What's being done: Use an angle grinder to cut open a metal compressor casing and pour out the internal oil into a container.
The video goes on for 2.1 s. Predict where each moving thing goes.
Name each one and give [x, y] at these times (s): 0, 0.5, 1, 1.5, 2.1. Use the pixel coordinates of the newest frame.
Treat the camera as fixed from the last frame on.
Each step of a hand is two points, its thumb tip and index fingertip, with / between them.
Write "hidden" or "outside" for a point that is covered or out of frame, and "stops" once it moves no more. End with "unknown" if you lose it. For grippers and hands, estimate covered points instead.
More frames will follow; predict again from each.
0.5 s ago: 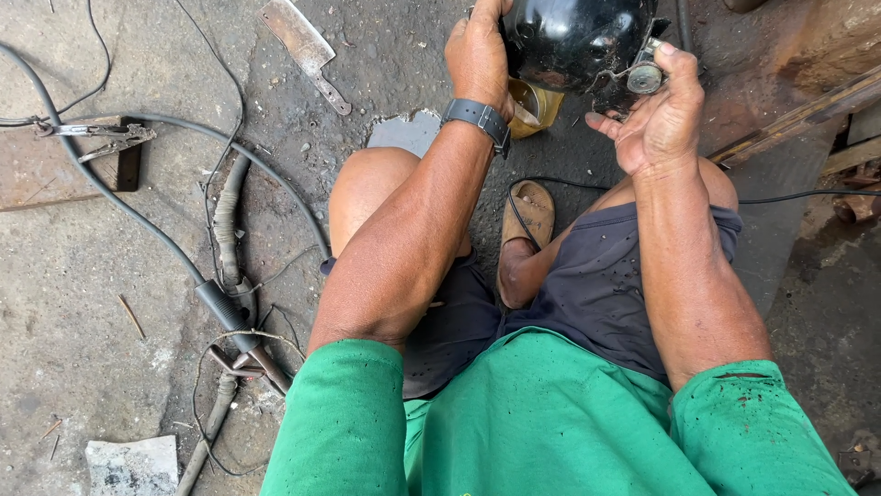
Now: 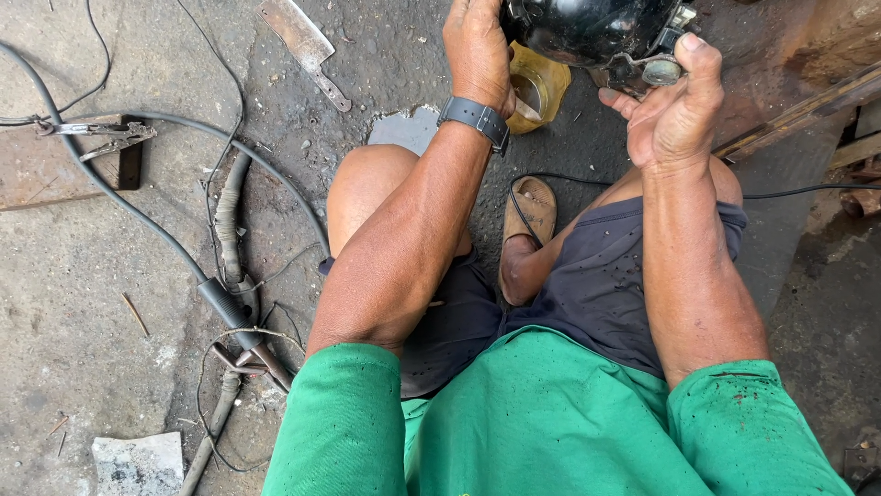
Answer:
black metal compressor casing: [589, 17] [592, 14] [590, 13] [588, 13] outside
left hand: outside/[489, 5] outside/[491, 8] outside/[495, 12] outside/[492, 16] outside/[391, 2]
right hand: [689, 52]/[699, 31] [690, 42]/[662, 28] [676, 44]/[655, 33] [676, 45]/[673, 30] [513, 9]/[506, 25]

